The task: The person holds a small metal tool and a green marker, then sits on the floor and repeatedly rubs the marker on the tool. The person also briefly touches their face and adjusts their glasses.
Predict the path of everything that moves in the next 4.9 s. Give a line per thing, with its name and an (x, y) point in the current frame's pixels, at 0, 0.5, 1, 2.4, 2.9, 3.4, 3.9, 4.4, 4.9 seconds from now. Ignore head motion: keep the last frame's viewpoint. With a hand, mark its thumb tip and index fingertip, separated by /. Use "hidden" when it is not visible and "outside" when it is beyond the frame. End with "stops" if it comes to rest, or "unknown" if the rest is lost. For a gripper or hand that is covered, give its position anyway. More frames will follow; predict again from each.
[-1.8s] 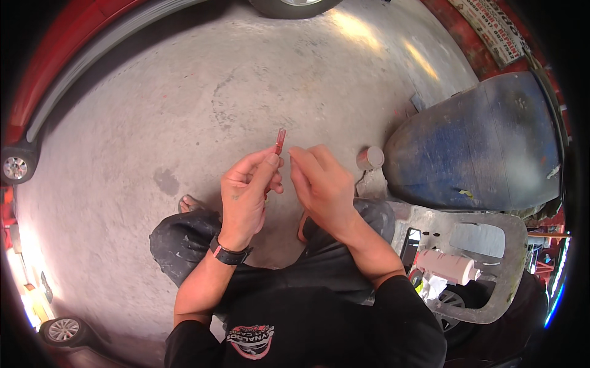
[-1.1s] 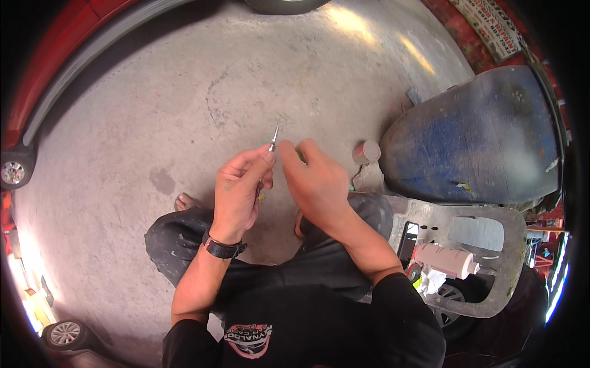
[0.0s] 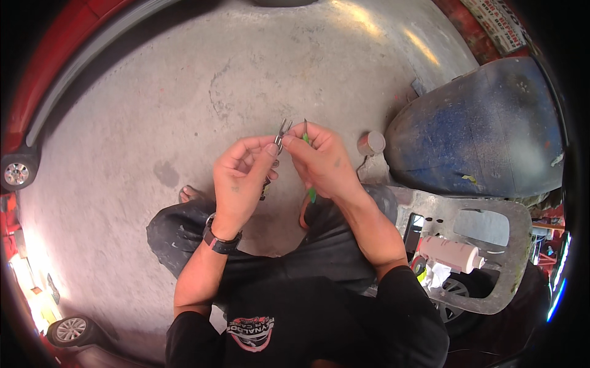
chrome emblem with red adhesive backing: (278, 144) (275, 149) (275, 148) (266, 142) (262, 138) (264, 138) (260, 136) (265, 137) (266, 141)
green utility knife: (306, 142) (304, 142) (301, 138) (301, 134) (283, 136) (279, 139) (278, 142) (278, 142) (283, 141)
left hand: (276, 150)/(275, 138) (270, 148)/(272, 145) (269, 151)/(269, 144) (263, 147)/(261, 132) (261, 147)/(254, 130) (261, 147)/(258, 134) (260, 144)/(266, 137) stops

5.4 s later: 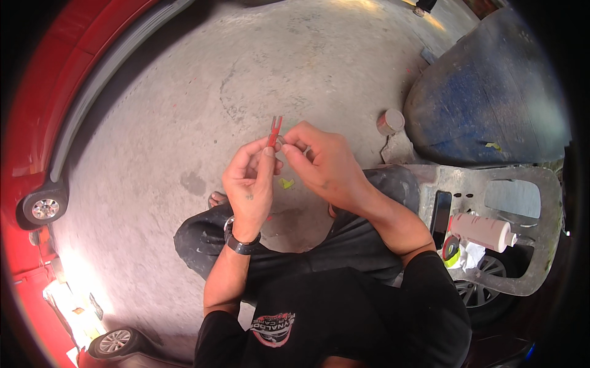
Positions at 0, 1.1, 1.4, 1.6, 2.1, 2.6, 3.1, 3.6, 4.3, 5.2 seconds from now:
right hand: (290, 149)/(295, 150) (286, 148)/(292, 147) (283, 153)/(287, 140) (284, 156)/(287, 140) (291, 142)/(293, 143) (286, 148)/(289, 147) (288, 148)/(293, 150) (296, 147)/(298, 149) (295, 147)/(296, 148) (293, 148)/(300, 153)

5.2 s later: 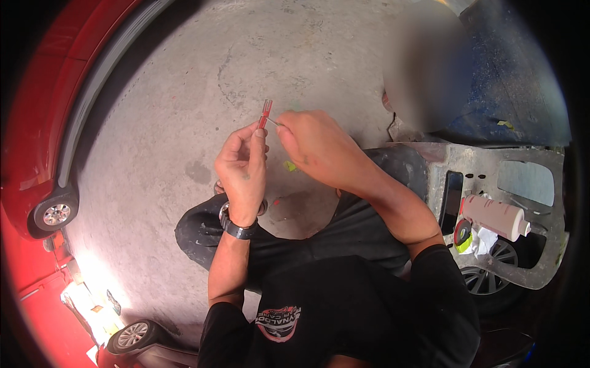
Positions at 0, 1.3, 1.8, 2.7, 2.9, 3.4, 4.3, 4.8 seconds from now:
chrome emblem with red adhesive backing: (262, 123) (270, 123) (267, 124) (272, 126) (275, 130) (278, 122) (273, 139) (278, 134)
green utility knife: (277, 124) (282, 124) (287, 108) (303, 117) (300, 122) (315, 98) (305, 130) (306, 127)
left hand: (261, 131)/(260, 124) (265, 134)/(265, 128) (264, 133)/(260, 123) (272, 132)/(266, 130) (264, 129)/(261, 134) (270, 130)/(277, 128) (256, 129)/(262, 125) (264, 133)/(261, 117)
right hand: (284, 131)/(293, 136) (286, 132)/(296, 138) (297, 113)/(292, 114) (279, 117)/(283, 122) (277, 121)/(284, 124) (287, 96)/(288, 107) (283, 119)/(272, 110) (282, 117)/(274, 113)

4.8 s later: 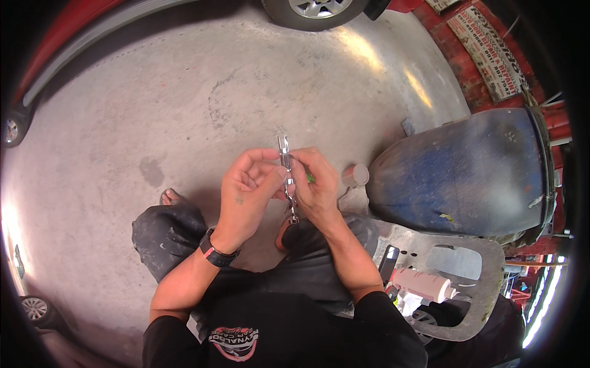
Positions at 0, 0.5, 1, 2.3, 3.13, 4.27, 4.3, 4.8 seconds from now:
chrome emblem with red adhesive backing: (288, 175) (290, 178) (290, 178) (295, 178) (298, 182) (294, 184) stops
left hand: (281, 170)/(280, 155) (282, 166)/(284, 161) (283, 167)/(284, 158) (287, 172)/(287, 156) (288, 174)/(292, 162) stops

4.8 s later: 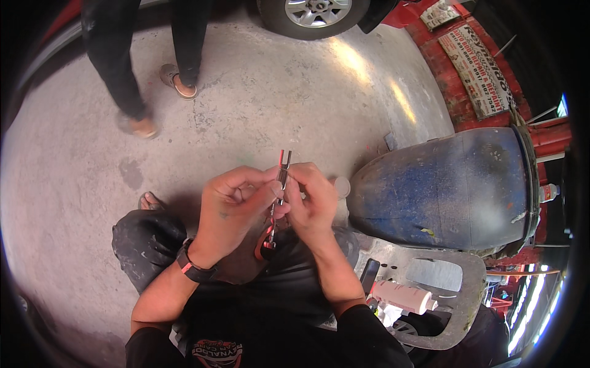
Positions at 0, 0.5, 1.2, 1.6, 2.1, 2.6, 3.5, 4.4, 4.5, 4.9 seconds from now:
chrome emblem with red adhesive backing: (278, 195) (279, 194) (279, 195) (281, 197) (283, 192) (283, 195) (271, 173) (274, 177) (275, 178) (278, 181)
green utility knife: (302, 194) (304, 195) (304, 191) (301, 194) (308, 191) (306, 193) (289, 169) (304, 187) (303, 187) (309, 182)
left hand: (273, 188)/(280, 176) (272, 182)/(277, 165) (274, 185)/(278, 170) (275, 187)/(281, 174) (274, 186)/(279, 170) (276, 188)/(282, 174) (266, 182)/(266, 159) (267, 182)/(271, 164) (266, 183)/(272, 167) (268, 188)/(276, 172)

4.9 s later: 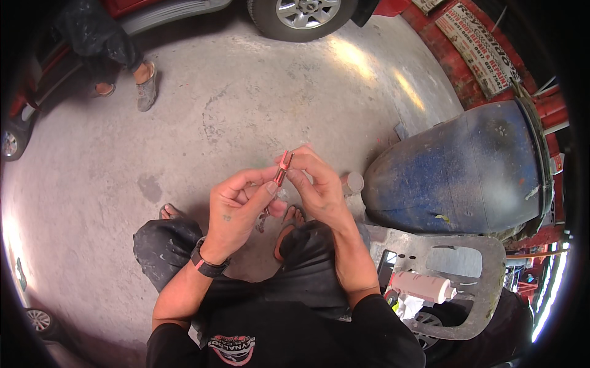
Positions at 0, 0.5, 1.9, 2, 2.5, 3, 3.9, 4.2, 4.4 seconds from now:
chrome emblem with red adhesive backing: (278, 179) (269, 168) (265, 169) (263, 166) (266, 171) (266, 171) (266, 174) (259, 168) (256, 169)
green utility knife: (309, 178) (287, 165) (275, 171) (278, 172) (276, 173) (278, 175) (282, 175) (273, 174) (270, 171)
left hand: (270, 186)/(275, 171) (263, 179)/(261, 161) (262, 177)/(262, 161) (261, 173)/(264, 160) (259, 177)/(265, 167) (260, 178)/(263, 164) (266, 180)/(266, 164) (253, 174)/(258, 166) (250, 172)/(254, 168)
right hand: (288, 171)/(282, 168) (290, 171)/(285, 168) (280, 178)/(273, 174) (281, 178)/(274, 176) (279, 181)/(276, 176) (285, 182)/(283, 177) (284, 180)/(278, 177) (275, 181)/(271, 180) (274, 179)/(273, 178)

